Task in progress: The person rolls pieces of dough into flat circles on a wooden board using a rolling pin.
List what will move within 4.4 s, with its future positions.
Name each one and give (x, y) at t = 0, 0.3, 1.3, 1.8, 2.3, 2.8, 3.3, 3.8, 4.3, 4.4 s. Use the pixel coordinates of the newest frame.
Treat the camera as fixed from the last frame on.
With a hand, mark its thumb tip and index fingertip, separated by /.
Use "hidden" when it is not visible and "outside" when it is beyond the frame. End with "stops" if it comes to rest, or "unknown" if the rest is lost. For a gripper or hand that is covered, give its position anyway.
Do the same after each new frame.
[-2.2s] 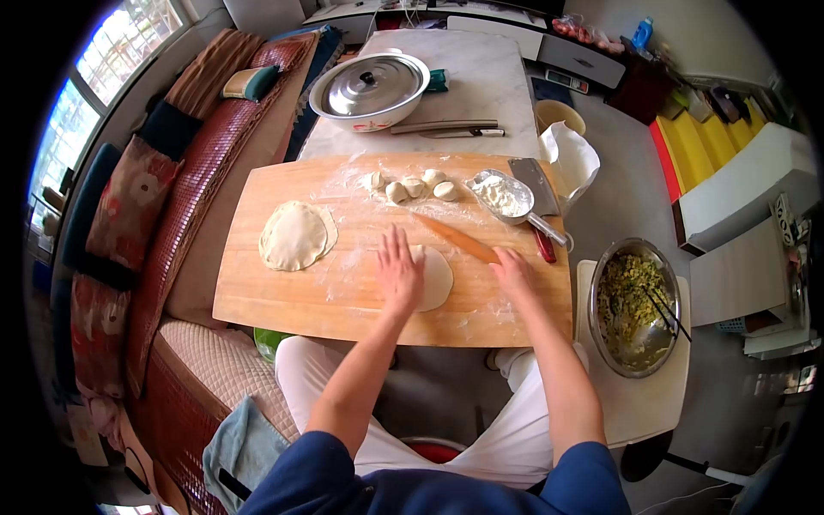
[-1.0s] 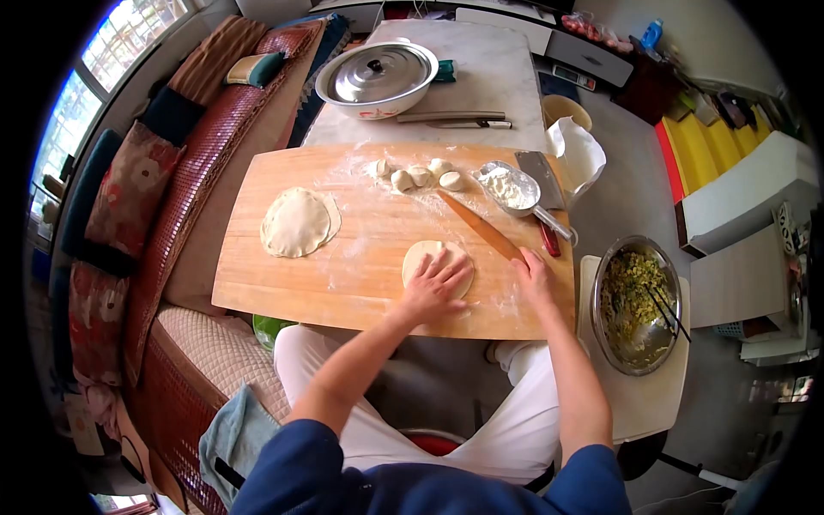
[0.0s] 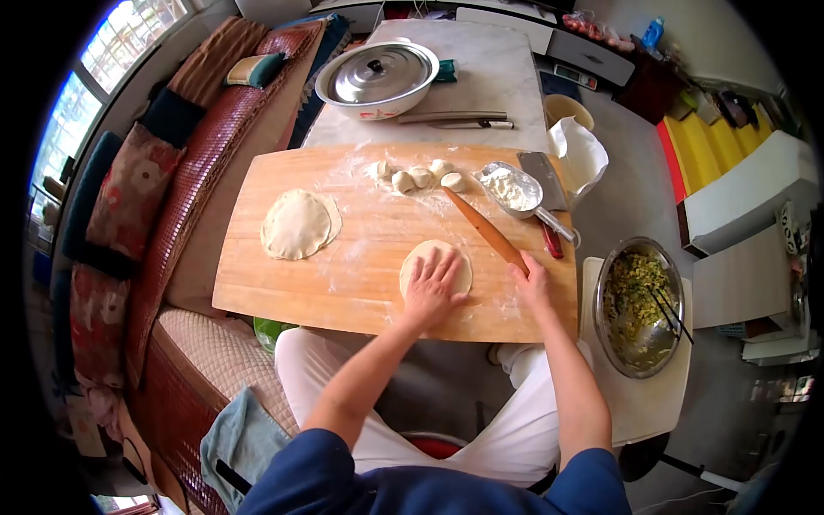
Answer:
wooden rolling pin: (488, 232) (463, 281) (485, 242) (463, 272) (468, 288) (498, 238) (458, 251) (491, 264) (453, 298) (453, 285)
flat round dough wrapper: (435, 272) (412, 287) (420, 278) (430, 274) (430, 274) (438, 275) (429, 275) stops
left hand: (462, 293)/(456, 257) (419, 319)/(426, 289) (439, 293)/(425, 256) (434, 296)/(421, 256) (438, 318)/(425, 274) (453, 300)/(464, 261) (430, 268)/(416, 229) (436, 286)/(417, 253) (415, 316)/(409, 272) (419, 310)/(409, 267)
right hand: (510, 266)/(517, 251) (505, 299)/(505, 276) (521, 278)/(524, 260) (503, 273)/(498, 256) (510, 292)/(503, 271) (525, 274)/(532, 258) (498, 257)/(494, 242) (528, 295)/(532, 276) (500, 303)/(500, 285) (492, 290)/(491, 271)

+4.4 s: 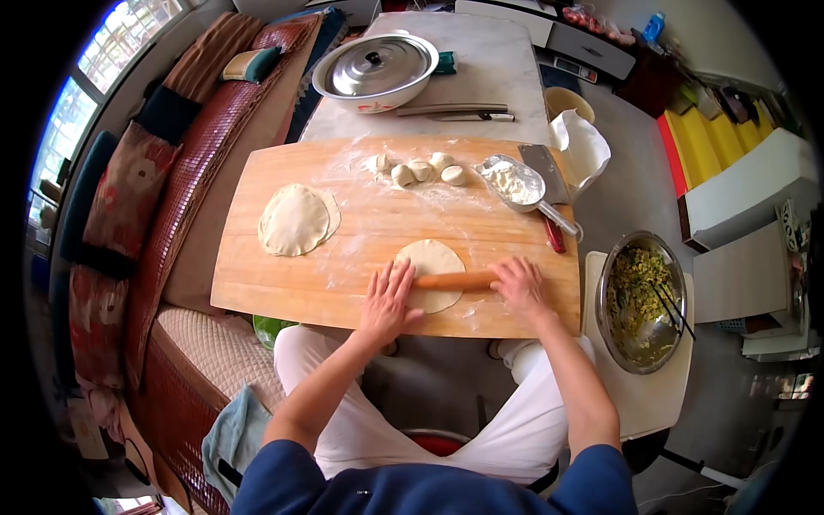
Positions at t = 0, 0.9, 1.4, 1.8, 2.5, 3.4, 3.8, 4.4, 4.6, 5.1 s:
wooden rolling pin: (455, 281) (506, 237) (444, 278) (440, 222) (451, 295) (443, 230) (481, 211) (436, 237) (454, 277) (448, 259)
left hand: (420, 306)/(410, 262) (462, 292)/(458, 254) (412, 305)/(402, 267) (402, 221)/(385, 195) (414, 313)/(409, 278) (412, 212)/(397, 185) (457, 291)/(456, 252) (403, 241)/(381, 215) (422, 304)/(408, 264) (415, 274)/(401, 238)
right hand: (495, 286)/(493, 266) (538, 281)/(545, 263) (482, 279)/(479, 262) (478, 242)/(480, 226) (491, 300)/(489, 280) (475, 241)/(480, 220) (509, 250)/(518, 237) (473, 241)/(470, 224) (489, 270)/(485, 252) (487, 264)/(479, 245)

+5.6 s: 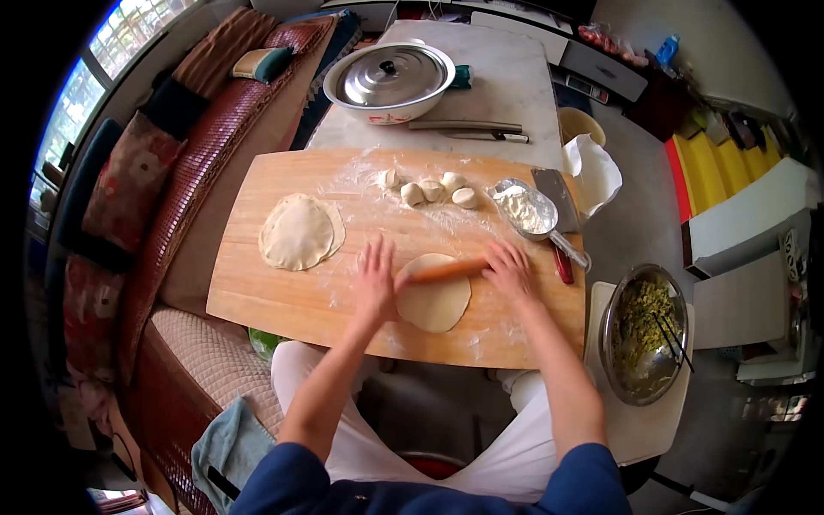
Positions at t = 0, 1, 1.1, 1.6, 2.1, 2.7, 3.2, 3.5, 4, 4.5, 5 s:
wooden rolling pin: (445, 272) (484, 260) (494, 256) (462, 298) (470, 322) (493, 302) (447, 256) (483, 231) (466, 285) (462, 299) (465, 302)
flat round dough wrapper: (433, 292) (433, 292) (431, 290) (426, 297) (426, 297) (430, 302) (425, 291) (429, 288) (410, 313) (432, 302) (432, 302)
left hand: (406, 279)/(392, 249) (430, 293)/(409, 260) (456, 306)/(444, 268) (423, 334)/(414, 292) (435, 356)/(422, 312) (424, 337)/(435, 301) (415, 256)/(395, 222) (457, 305)/(443, 266) (432, 336)/(424, 298) (420, 319)/(411, 278) (426, 325)/(418, 280)
right hand: (484, 277)/(481, 257) (524, 293)/(531, 277) (534, 291)/(542, 275) (503, 296)/(502, 279) (512, 325)/(510, 306) (536, 324)/(540, 308) (483, 277)/(486, 255) (508, 273)/(514, 263) (509, 307)/(512, 288) stops

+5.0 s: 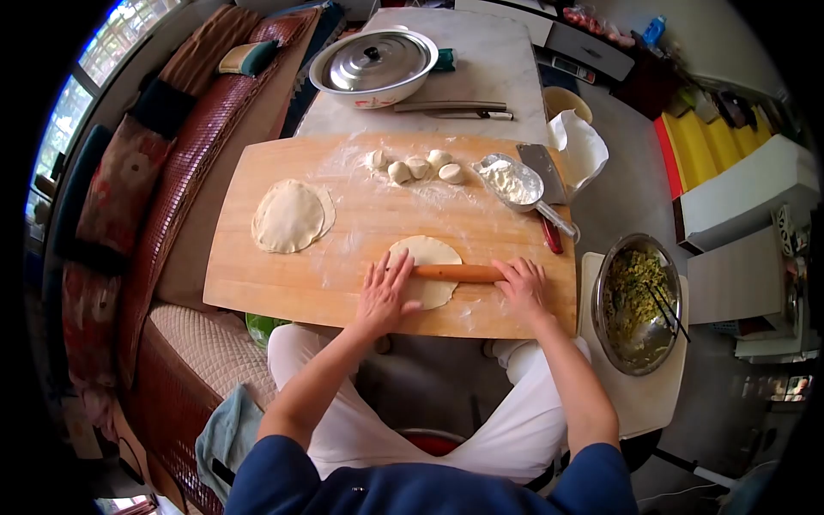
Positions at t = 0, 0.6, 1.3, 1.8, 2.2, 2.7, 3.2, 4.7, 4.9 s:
wooden rolling pin: (455, 273) (439, 282) (478, 219) (450, 278) (443, 263) (468, 228) (434, 257) (489, 231) (488, 233)
flat round dough wrapper: (424, 272) (424, 272) (423, 265) (405, 275) (403, 268) (410, 268) (406, 271) (382, 215) (370, 221)
left hand: (418, 298)/(407, 254) (406, 304)/(399, 266) (438, 264)/(419, 236) (399, 308)/(402, 280) (410, 269)/(397, 233) (426, 279)/(417, 242) (388, 281)/(378, 253) (365, 207)/(361, 205) (349, 215)/(344, 215)
right hand: (499, 280)/(496, 261) (476, 286)/(477, 270) (511, 248)/(514, 243) (494, 299)/(497, 278) (481, 269)/(481, 248) (500, 261)/(506, 245) (478, 260)/(477, 240) (526, 264)/(530, 259) (526, 265)/(529, 259)

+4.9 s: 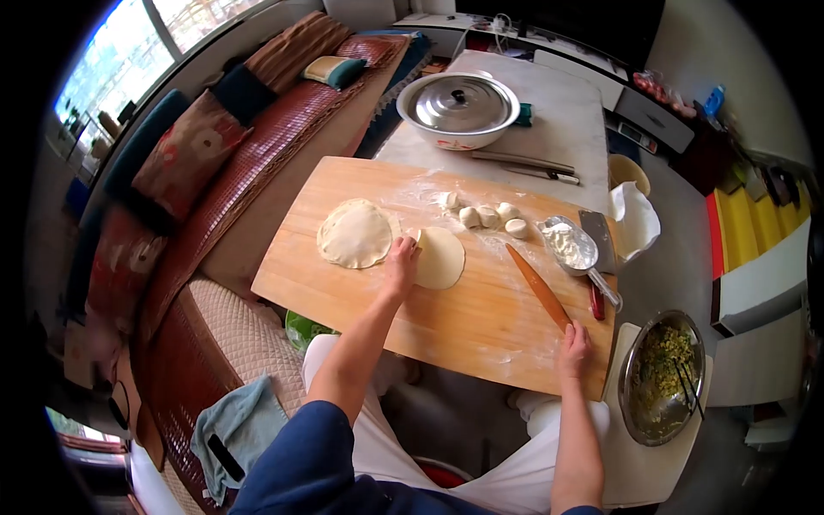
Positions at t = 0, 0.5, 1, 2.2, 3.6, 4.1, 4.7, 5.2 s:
flat round dough wrapper: (435, 257) (358, 231) stops
small dough piece: (451, 202) (451, 202) (450, 202) (484, 280) hidden (469, 283) hidden hidden
left hand: (417, 247)/(412, 245) (349, 218)/(347, 212) (450, 210)/(453, 192) (488, 292)/(493, 278) (501, 286)/(496, 255) (471, 274)/(465, 267) (506, 246)/(513, 231) (515, 260)/(506, 231)

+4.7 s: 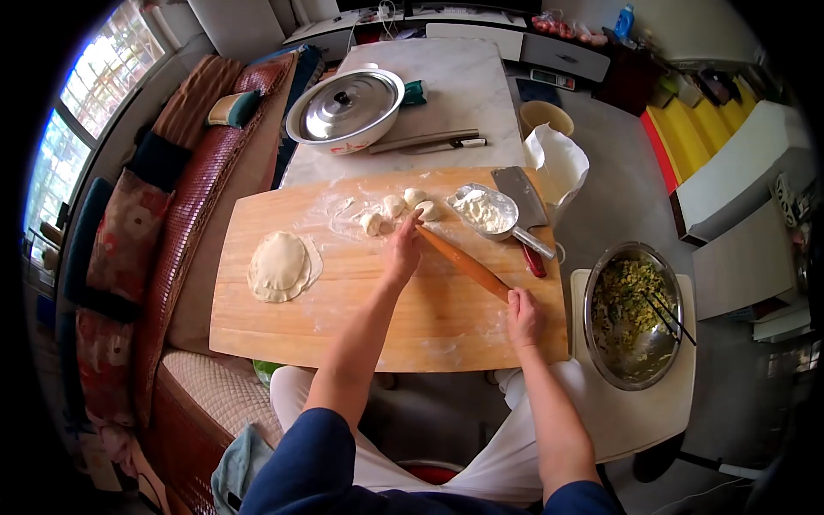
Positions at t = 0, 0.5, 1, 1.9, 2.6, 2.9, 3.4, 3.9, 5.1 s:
wooden rolling pin: (467, 265) (468, 264) (466, 263) (464, 265) (470, 261) (474, 259) (471, 261) (470, 261) (420, 289)
small dough piece: hidden hidden (415, 312) (418, 310) (439, 222) (457, 227) hidden hidden (416, 303)
left hand: (416, 233)/(418, 216) (433, 243)/(415, 217) (412, 296)/(403, 271) (412, 307)/(406, 291) (437, 243)/(429, 221) (452, 242)/(450, 222) (408, 253)/(406, 233) (446, 293)/(439, 261) (396, 310)/(375, 275)
right hand: (511, 291)/(513, 290) (512, 292)/(513, 291) (512, 291)/(512, 290) (510, 291)/(511, 291) (514, 290)/(514, 292) (516, 291)/(515, 291) (515, 291)/(514, 292) (513, 291)/(513, 291) (460, 293)/(460, 275)

